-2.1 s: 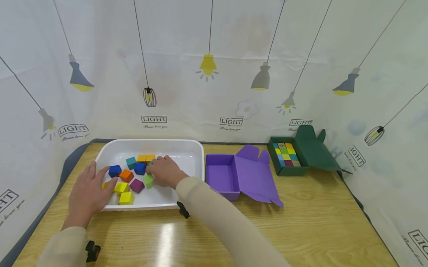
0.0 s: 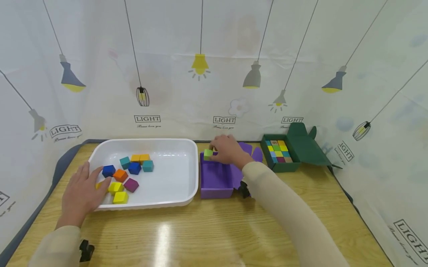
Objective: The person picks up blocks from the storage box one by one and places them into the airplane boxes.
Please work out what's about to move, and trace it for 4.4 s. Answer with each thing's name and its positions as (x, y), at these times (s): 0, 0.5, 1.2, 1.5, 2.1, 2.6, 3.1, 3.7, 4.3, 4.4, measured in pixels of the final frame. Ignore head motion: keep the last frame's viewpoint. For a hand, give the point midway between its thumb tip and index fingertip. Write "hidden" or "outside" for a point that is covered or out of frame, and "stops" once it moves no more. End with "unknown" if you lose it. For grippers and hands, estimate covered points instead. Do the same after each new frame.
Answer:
light green cube: (208, 154) (206, 162) (205, 163) (204, 162) (204, 163) (207, 166) stops
right hand: (211, 154) (209, 161) (212, 164) (211, 161) (207, 157) (202, 153) (179, 157) (213, 154) (222, 167) (222, 168)

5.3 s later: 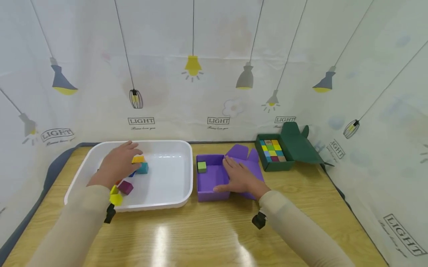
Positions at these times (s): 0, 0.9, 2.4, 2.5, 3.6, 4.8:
teal cube: (142, 168) (145, 168) (169, 155) (181, 155) (212, 172) (211, 174)
left hand: (145, 159) (150, 165) (173, 156) (183, 156) (213, 166) (211, 165)

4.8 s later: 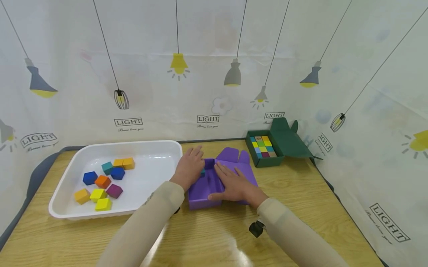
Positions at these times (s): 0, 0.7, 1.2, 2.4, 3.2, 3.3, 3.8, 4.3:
magenta cube: (114, 191) (114, 191) (114, 191) (118, 191) (134, 171) (139, 168) (181, 158) (202, 161)
left hand: (202, 164) (177, 160) (130, 173) (123, 190) (137, 171) (142, 168) (181, 158) (202, 162)

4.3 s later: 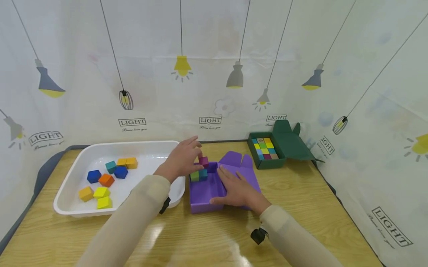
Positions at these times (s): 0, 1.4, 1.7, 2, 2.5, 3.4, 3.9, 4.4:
magenta cube: (203, 161) (213, 171) stops
left hand: (204, 162) (211, 168) (212, 168) (211, 169) (206, 165) (127, 171) (108, 189) (108, 192)

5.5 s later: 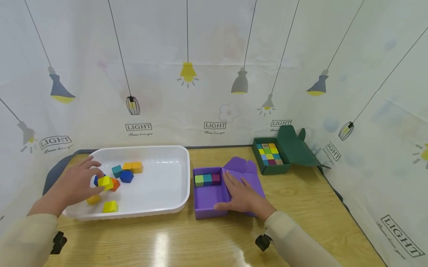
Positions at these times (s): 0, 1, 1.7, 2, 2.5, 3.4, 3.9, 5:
yellow cube: (105, 183) (191, 169) (200, 185) stops
left hand: (111, 182) (192, 167) (202, 183) (202, 182) (202, 181) (193, 171) (155, 175) (113, 202)

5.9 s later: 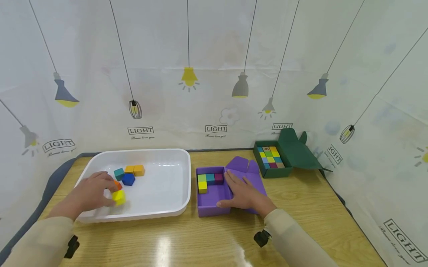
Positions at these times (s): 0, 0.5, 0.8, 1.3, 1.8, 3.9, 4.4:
yellow cube: (118, 197) (145, 179) (169, 168) (208, 168) (212, 181) hidden (212, 187)
left hand: (124, 197) (147, 178) (170, 167) (207, 167) (212, 179) unknown

